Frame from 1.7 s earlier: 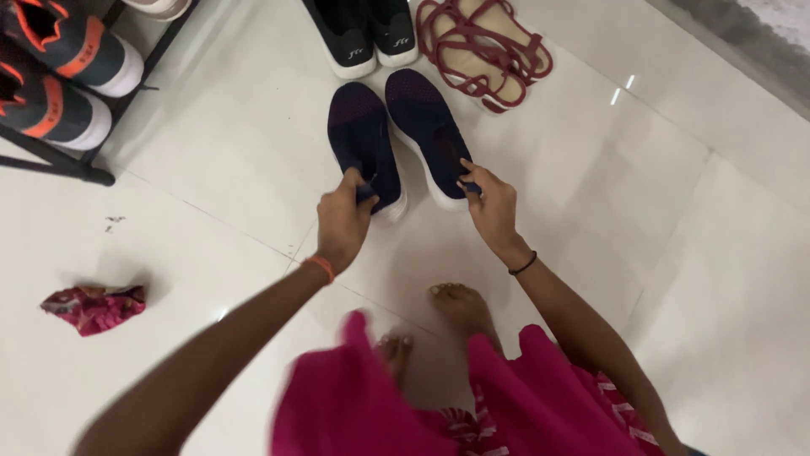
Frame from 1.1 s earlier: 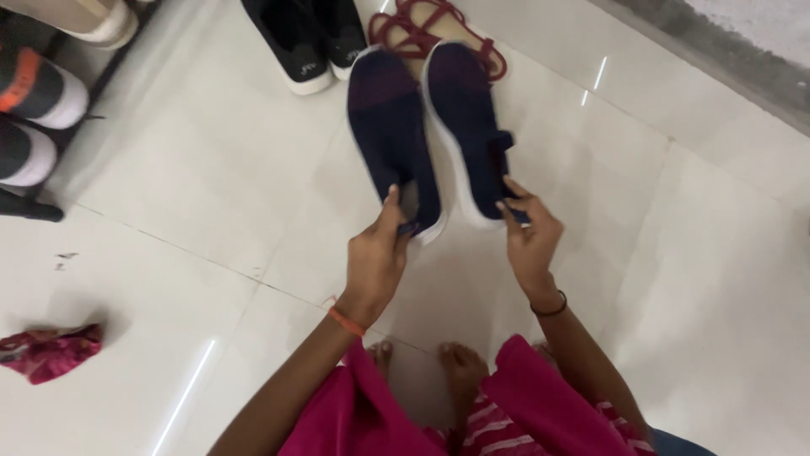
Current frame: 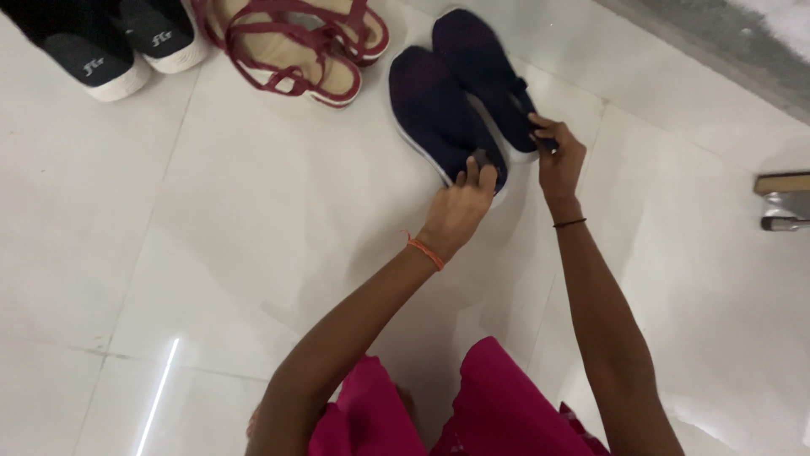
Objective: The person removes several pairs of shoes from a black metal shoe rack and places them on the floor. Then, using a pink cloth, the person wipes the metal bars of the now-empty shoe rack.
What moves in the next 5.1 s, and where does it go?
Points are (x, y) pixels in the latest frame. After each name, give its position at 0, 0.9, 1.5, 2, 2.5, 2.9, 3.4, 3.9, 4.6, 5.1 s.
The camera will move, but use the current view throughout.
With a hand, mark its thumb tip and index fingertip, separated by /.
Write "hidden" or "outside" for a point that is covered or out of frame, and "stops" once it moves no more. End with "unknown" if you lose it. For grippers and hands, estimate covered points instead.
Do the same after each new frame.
navy slip-on shoe: (442, 120) (452, 119) (285, 189) stops
navy slip-on shoe: (489, 82) (506, 92) (263, 137) stops
left hand: (476, 185)/(479, 176) (460, 174)/(470, 135) (168, 218)/(129, 155) outside unknown
right hand: (537, 135)/(540, 134) (556, 155)/(590, 97) (214, 181)/(181, 126) outside outside outside outside outside outside outside

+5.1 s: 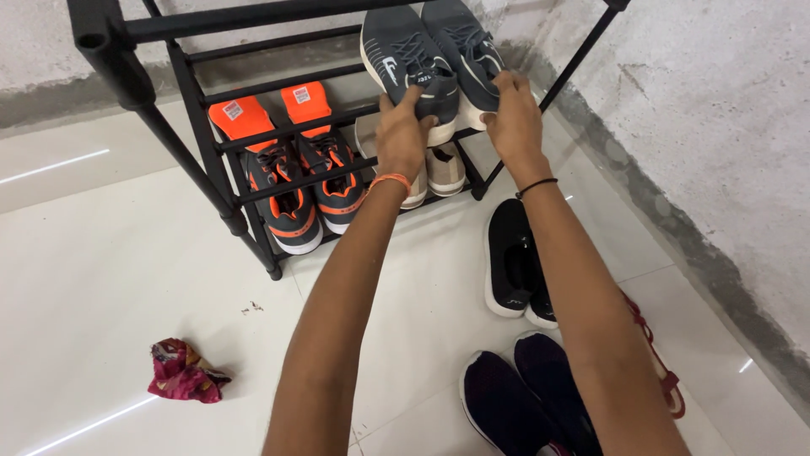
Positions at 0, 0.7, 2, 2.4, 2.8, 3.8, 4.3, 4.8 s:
gray lace-up sneaker: (408, 70) (413, 116) (372, 340) stops
gray lace-up sneaker: (468, 56) (487, 124) (431, 355) (428, 367) stops
gray and orange sneaker: (276, 185) (276, 185) (276, 185) (276, 185) (276, 185) (264, 164) (279, 188) (294, 214)
gray and orange sneaker: (329, 166) (329, 166) (329, 166) (329, 166) (329, 166) (325, 158) (346, 181) (365, 203)
left hand: (434, 121)/(424, 88) (421, 189)/(404, 174) (361, 430)/(362, 408) (344, 369)/(335, 325) (298, 249)/(294, 210) (285, 220)/(285, 201) (321, 230)/(310, 221) (330, 287)/(325, 262)
right hand: (485, 118)/(496, 83) (499, 184)/(520, 173) (418, 442)/(432, 431) (407, 386)/(418, 361) (356, 258)/(351, 219) (349, 210)/(333, 187) (367, 234)/(352, 213) (399, 273)/(380, 249)

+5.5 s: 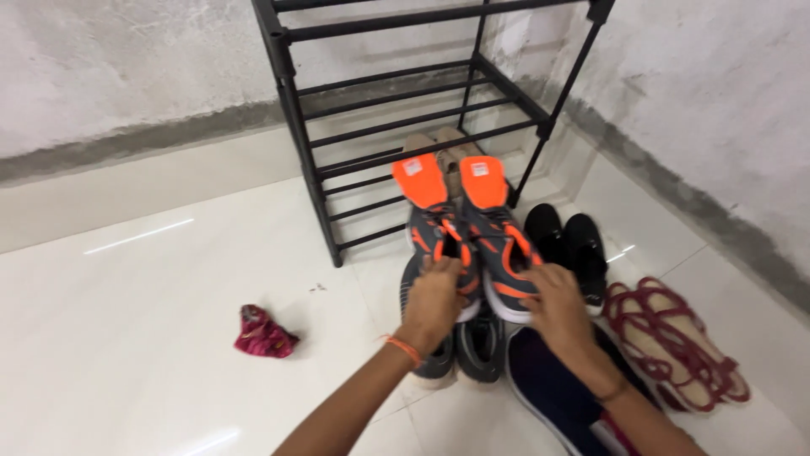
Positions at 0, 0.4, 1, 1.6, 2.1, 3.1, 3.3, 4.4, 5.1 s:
gray and orange sneaker: (439, 243) (485, 266) (523, 289) (530, 286) (513, 300) (518, 296) (515, 298) (513, 308) (521, 313)
gray and orange sneaker: (501, 243) (557, 277) (591, 301) (590, 293) (573, 288) (576, 290) (573, 289) (570, 273) (581, 277)
left hand: (463, 303)/(460, 276) (500, 337)/(501, 307) (541, 367)/(542, 340) (552, 368)/(549, 341) (539, 382)/(539, 348) (542, 372)/(544, 361) (537, 374)/(546, 347) (552, 304)/(543, 269) (528, 279)/(519, 248)
right hand: (523, 302)/(520, 276) (581, 345)/(583, 318) (624, 381)/(628, 357) (624, 377)/(627, 356) (605, 370)/(601, 353) (605, 371)/(601, 352) (590, 373)/(584, 351) (554, 302)/(553, 271) (531, 279)/(527, 249)

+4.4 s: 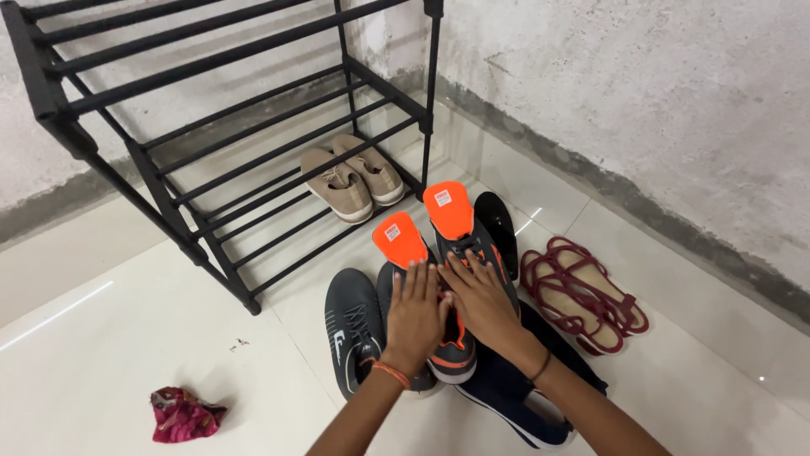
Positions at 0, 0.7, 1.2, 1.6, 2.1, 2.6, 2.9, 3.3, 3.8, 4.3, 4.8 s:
beige sneaker: (335, 185) (335, 185) (335, 185) (335, 185) (335, 185) (335, 185) (331, 177) (334, 180) (332, 180) (330, 199) (334, 218)
beige sneaker: (370, 170) (370, 170) (370, 170) (370, 170) (370, 170) (370, 170) (360, 158) (361, 159) (363, 164) (361, 179) (378, 204)
left hand: (449, 298)/(433, 266) (422, 280)/(407, 251) (408, 257)/(391, 232) (395, 251)/(379, 227) (382, 234)/(368, 211) (372, 208)/(356, 187) (362, 201)/(355, 179) (354, 199)/(352, 186) (342, 199)/(346, 182) (345, 212)/(345, 193) (357, 242)/(353, 219)
right hand: (451, 294)/(443, 265) (426, 279)/(414, 251) (413, 254)/(406, 229) (412, 249)/(404, 224) (397, 228)/(387, 203) (388, 200)/(382, 184) (386, 192)/(374, 174) (385, 191)/(373, 168) (384, 179)/(376, 166) (377, 193)/(369, 178) (393, 217)/(381, 194)

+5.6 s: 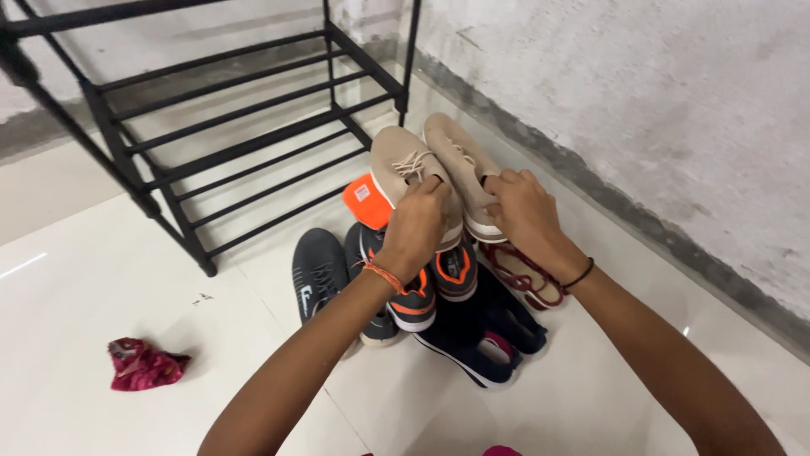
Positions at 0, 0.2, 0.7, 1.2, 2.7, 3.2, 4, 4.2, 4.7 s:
beige sneaker: (414, 180) (452, 187) (509, 218) (506, 227) (491, 225) stops
beige sneaker: (467, 174) (504, 180) (557, 213) (552, 225) (528, 219) stops
pink patterned cloth: (146, 365) (146, 365) (146, 365) (146, 365) (146, 365) (146, 365) (146, 365) (146, 365) (177, 337)
left hand: (443, 218)/(447, 199) (485, 225)/(487, 210) (537, 252)/(548, 241) (532, 276)/(539, 269) (243, 195)/(234, 151) (237, 193)/(231, 147) (168, 324)/(135, 298) (137, 359)/(110, 336) (155, 347)/(122, 344)
right hand: (490, 210)/(488, 194) (528, 220)/(531, 207) (575, 252)/(578, 239) (563, 270)/(559, 258) (335, 147)/(342, 110) (334, 143)/(332, 108) (180, 322)/(149, 301) (160, 370)/(140, 340) (167, 322)/(165, 318)

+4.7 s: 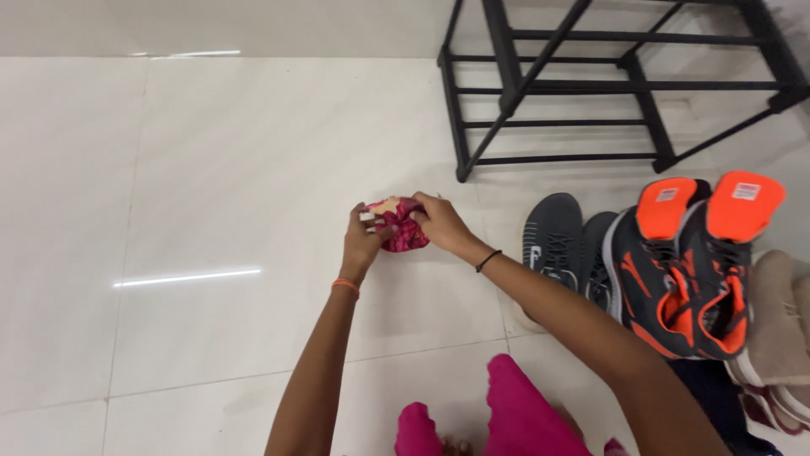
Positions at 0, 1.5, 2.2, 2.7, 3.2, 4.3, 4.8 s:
pink patterned cloth: (399, 224) (528, 50) (578, 16) outside outside (503, 132) (483, 162)
left hand: (390, 228)/(362, 204) (525, 82)/(520, 79) (566, 32)/(557, 39) (567, 16)/(560, 12) (578, 16)/(591, 0) (490, 131)/(487, 128) (478, 160)/(476, 147)
right hand: (413, 214)/(412, 208) (538, 71)/(548, 41) (587, 27)/(588, 15) outside (609, 8)/outside (504, 135)/(510, 123) (482, 164)/(485, 151)

